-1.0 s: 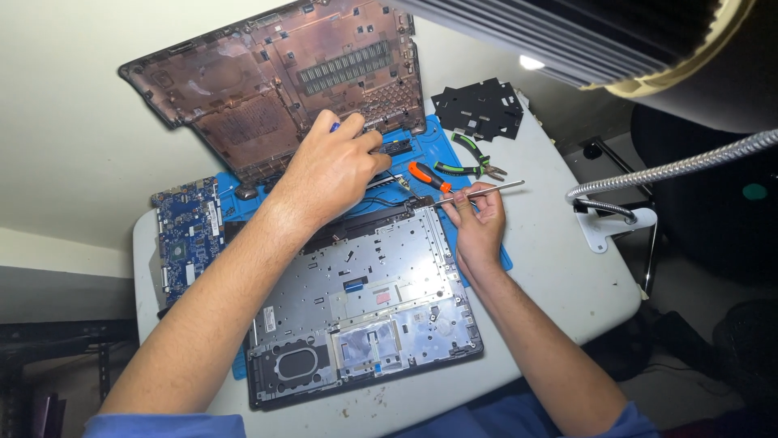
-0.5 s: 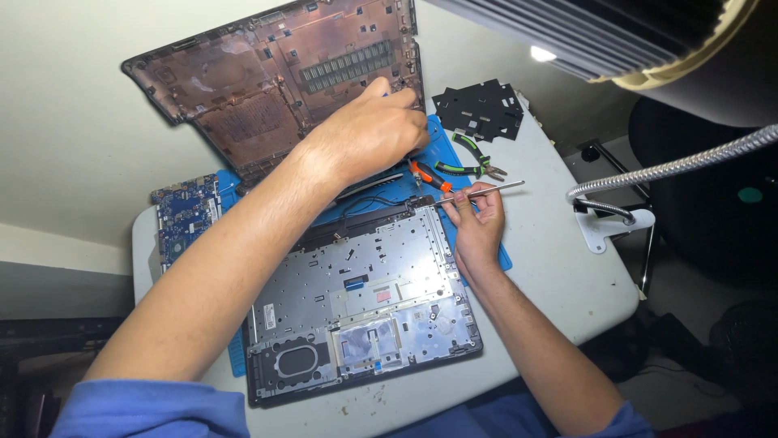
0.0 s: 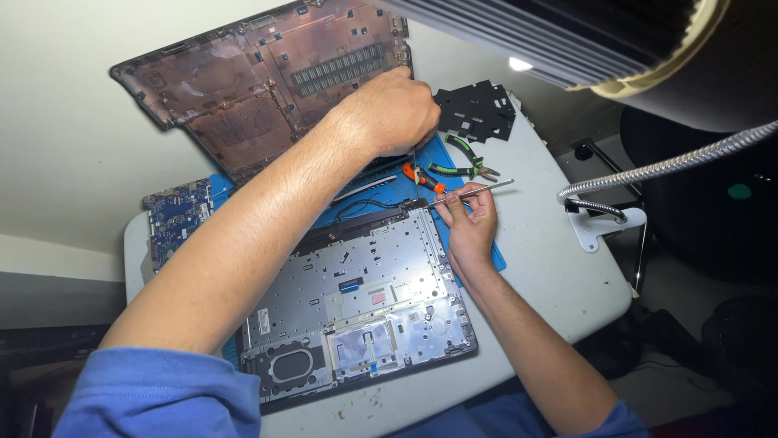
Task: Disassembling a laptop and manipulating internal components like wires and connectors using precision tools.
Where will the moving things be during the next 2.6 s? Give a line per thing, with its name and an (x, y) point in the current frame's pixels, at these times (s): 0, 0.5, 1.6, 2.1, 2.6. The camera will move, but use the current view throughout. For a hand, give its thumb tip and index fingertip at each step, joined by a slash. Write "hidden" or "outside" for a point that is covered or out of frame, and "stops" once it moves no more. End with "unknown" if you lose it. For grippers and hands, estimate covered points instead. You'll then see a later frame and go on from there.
left hand: (419, 134)/(403, 138) (393, 173)/(416, 129) (400, 126)/(408, 131) (405, 127)/(407, 130) (400, 146)/(408, 124)

